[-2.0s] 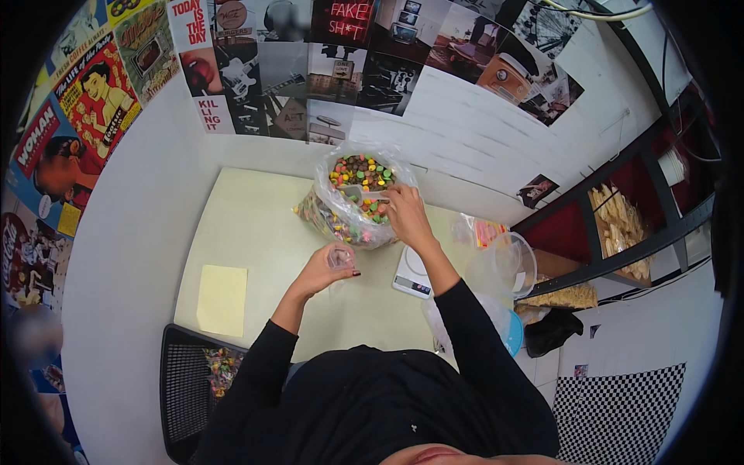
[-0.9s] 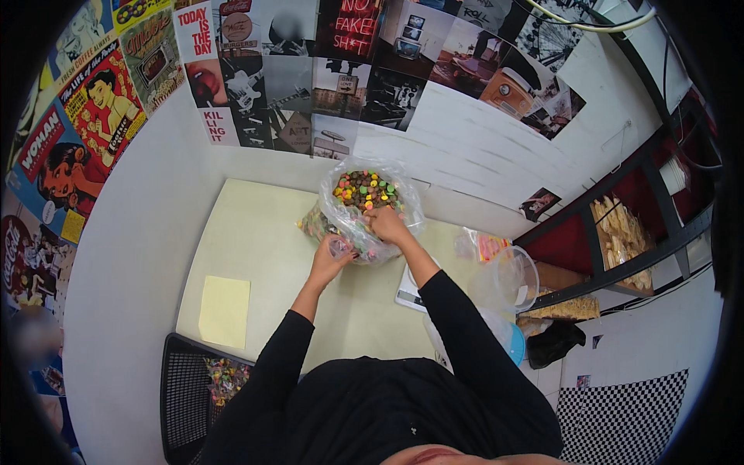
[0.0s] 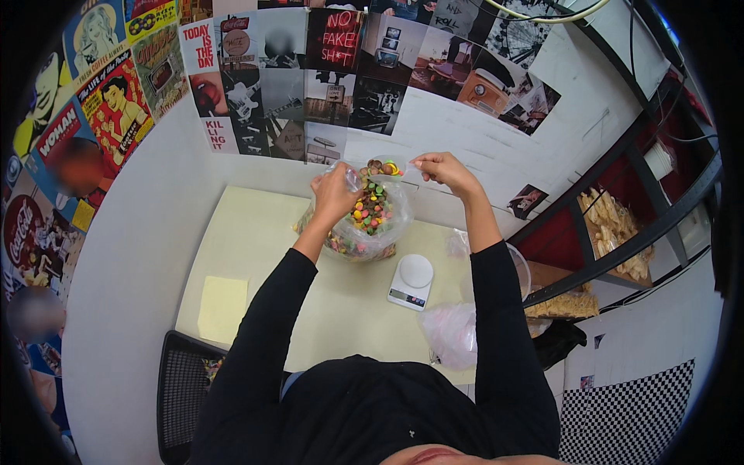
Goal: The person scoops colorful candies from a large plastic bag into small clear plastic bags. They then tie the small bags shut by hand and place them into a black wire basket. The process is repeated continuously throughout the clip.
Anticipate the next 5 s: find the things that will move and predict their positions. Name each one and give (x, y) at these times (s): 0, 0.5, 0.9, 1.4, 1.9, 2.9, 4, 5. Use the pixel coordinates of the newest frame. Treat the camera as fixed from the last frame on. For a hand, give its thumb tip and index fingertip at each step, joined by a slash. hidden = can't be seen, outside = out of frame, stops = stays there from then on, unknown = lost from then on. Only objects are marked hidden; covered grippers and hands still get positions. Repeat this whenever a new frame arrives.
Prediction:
clear plastic scoop: (388, 167) (384, 166) (371, 168) (375, 192) (352, 220) (378, 175) hidden (356, 207)
small clear plastic bag: (351, 181) (368, 181) (360, 186) (329, 177) (322, 251) (349, 191) (352, 200) (375, 219)
left hand: (361, 193)/(351, 174) (382, 196)/(367, 174) (377, 195)/(364, 175) (346, 184)/(334, 168) (335, 255)/(326, 242) (360, 202)/(348, 181) (369, 218)/(363, 192) (341, 259)/(333, 238)
right hand: (416, 166)/(410, 168) (397, 149)/(396, 148) (388, 159)/(385, 158) (387, 185)/(385, 184) (365, 213)/(363, 213) (409, 164)/(405, 166) (370, 209)/(360, 200) (387, 210)/(391, 208)

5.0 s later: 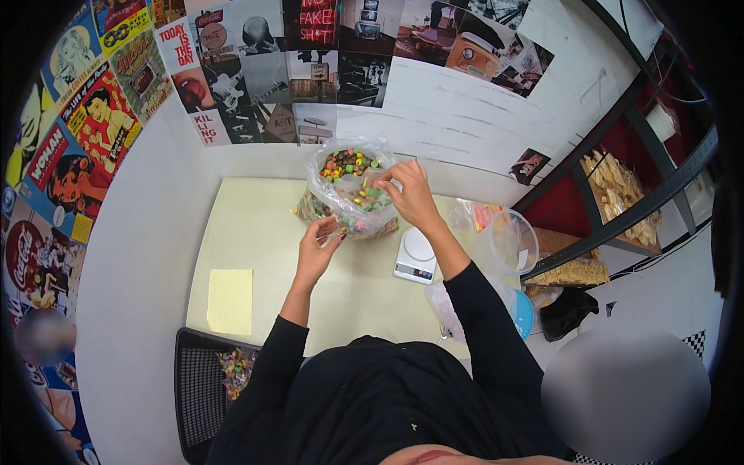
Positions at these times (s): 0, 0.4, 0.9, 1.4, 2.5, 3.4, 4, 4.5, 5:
small clear plastic bag: (371, 193) (382, 239) (428, 285) (431, 310) (433, 334) (441, 394) (424, 376) (423, 388) (436, 428)
left hand: (341, 238)/(332, 217) (370, 249)/(370, 238) (381, 296)/(382, 287) (361, 304)/(363, 297) (381, 317)/(383, 309) (369, 405)/(370, 396) (377, 381)/(379, 371) (403, 388)/(398, 366) (433, 414)/(435, 411)
right hand: (382, 183)/(386, 181) (406, 234)/(406, 232) (459, 271)/(455, 267) (444, 291)/(441, 290) (443, 324)/(443, 317) (441, 392)/(438, 385) (429, 375)/(426, 369) (422, 390)/(421, 385) (452, 419)/(455, 413)

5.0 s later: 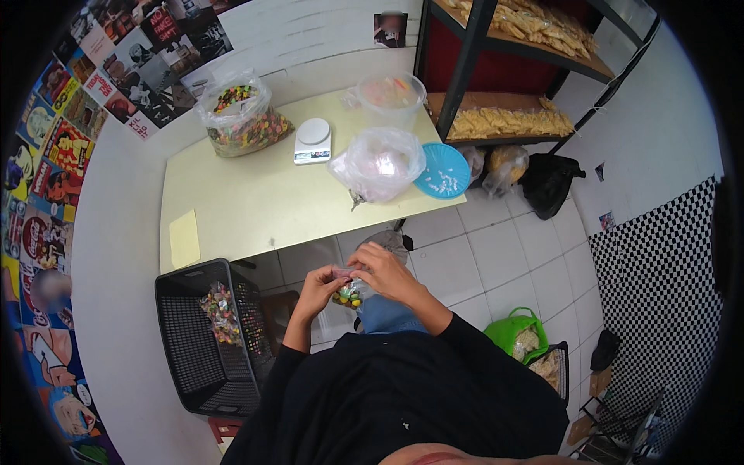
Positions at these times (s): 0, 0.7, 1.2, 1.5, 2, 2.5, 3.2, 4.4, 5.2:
clear plastic scoop: (234, 109) (234, 109) (234, 109) (234, 109) (234, 109) (234, 109) (241, 109) (249, 117) (249, 85)
small clear plastic bag: (348, 291) (371, 255) (333, 237) (292, 209) (247, 195) (256, 181) (234, 164) (241, 160) (221, 111)
left hand: (346, 278)/(348, 275) (357, 235)/(364, 231) (331, 225)/(333, 227) (299, 204)/(296, 204) (261, 199)/(268, 181) (272, 184)/(273, 176) (243, 159)/(240, 152) (248, 157)/(242, 148) (230, 114)/(218, 107)
right hand: (355, 273)/(354, 264) (382, 228)/(382, 223) (340, 220)/(335, 210) (298, 201)/(294, 194) (254, 190)/(246, 186) (261, 179)/(257, 174) (260, 106)/(259, 101) (250, 111)/(250, 110) (257, 67)/(258, 69)

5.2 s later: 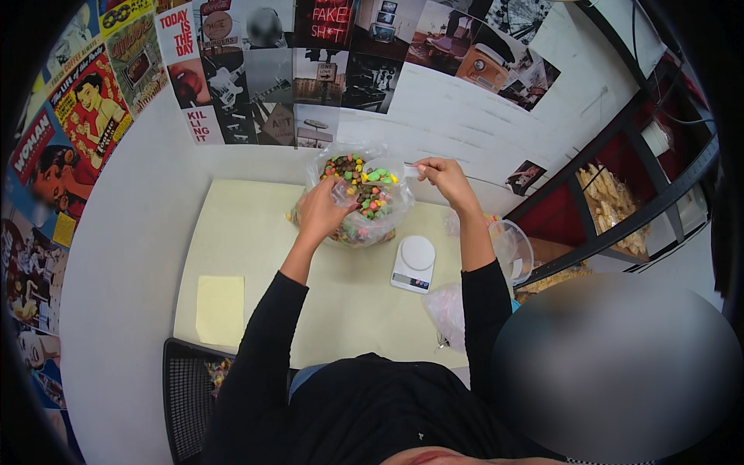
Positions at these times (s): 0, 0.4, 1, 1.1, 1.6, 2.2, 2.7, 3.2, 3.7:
clear plastic scoop: (384, 173) (372, 163) (365, 178) (365, 178) (351, 200) (376, 177) (365, 161) (352, 194) (352, 194)
small clear plastic bag: (343, 194) (354, 178) (319, 214) (312, 221) (311, 235) (324, 206) (340, 180) (337, 238) (383, 311)
left hand: (355, 206)/(341, 185) (368, 189)/(357, 169) (327, 199)/(334, 180) (317, 206)/(327, 188) (312, 222)/(321, 208) (340, 211)/(330, 189) (353, 187)/(343, 168) (351, 236)/(360, 210) (330, 305)/(332, 292)
right hand: (419, 170)/(413, 169) (397, 151)/(391, 148) (382, 175)/(378, 171) (379, 179)/(375, 174) (363, 194)/(360, 192) (402, 174)/(401, 174) (395, 157)/(389, 152) (363, 228)/(363, 219) (399, 305)/(395, 300)

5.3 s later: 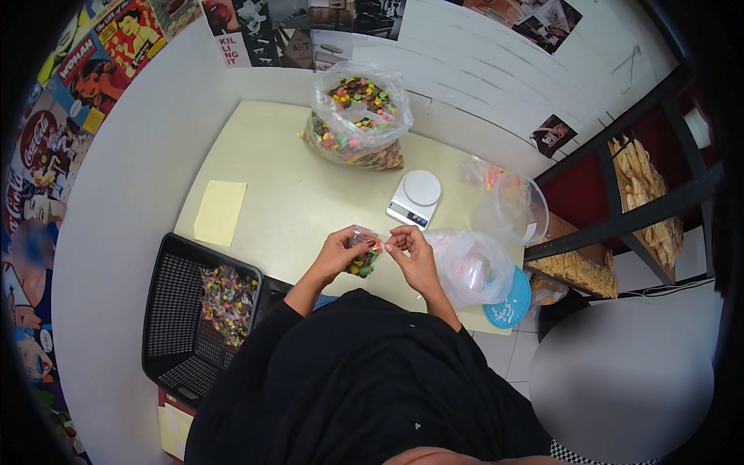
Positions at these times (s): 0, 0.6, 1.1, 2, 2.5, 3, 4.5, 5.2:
small clear plastic bag: (363, 255) (374, 257) (366, 263) (350, 268) (217, 279) hidden hidden hidden
small clear plastic bag: hidden hidden hidden hidden hidden hidden (448, 255) (406, 226)
left hand: (369, 244)/(373, 239) (377, 242)/(379, 240) (368, 248)/(370, 247) (347, 252)/(351, 255) (204, 268)/(205, 270) (259, 228)/(258, 226) (435, 250)/(437, 246) (393, 223)/(387, 217)
right hand: (386, 246)/(392, 234) (394, 248)/(397, 248) (382, 252)/(384, 252) (358, 262)/(363, 257) (397, 252)/(397, 247) (490, 246)/(493, 240) (459, 254)/(457, 252) (412, 230)/(415, 228)

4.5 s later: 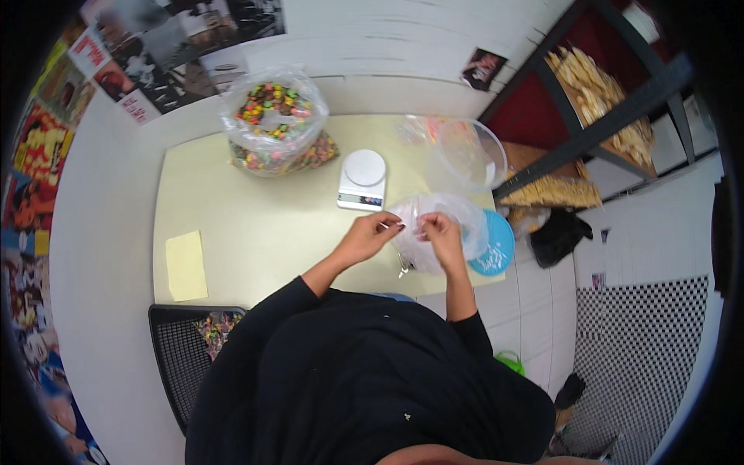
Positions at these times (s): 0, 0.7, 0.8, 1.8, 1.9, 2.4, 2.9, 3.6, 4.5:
clear plastic scoop: (274, 120) (274, 120) (274, 120) (274, 120) (274, 120) (274, 120) (274, 120) (259, 102) (265, 130)
small clear plastic bag: (410, 228) (356, 216) (362, 220) (341, 251) (339, 252) (343, 250) (297, 212) (253, 180) (253, 172)
left hand: (395, 229)/(395, 224) (341, 219)/(335, 214) (342, 214)/(331, 193) (345, 269)/(358, 253) (347, 266)/(360, 251) (351, 264)/(356, 250) (311, 227)/(307, 209) (269, 181)/(258, 169) (268, 174)/(256, 161)
right hand: (422, 222)/(419, 221) (364, 218)/(367, 214) (368, 219)/(367, 216) (351, 247)/(338, 248) (350, 246)/(338, 243) (346, 246)/(337, 242) (299, 164)/(292, 156) (285, 104)/(275, 98) (280, 122)/(275, 124)

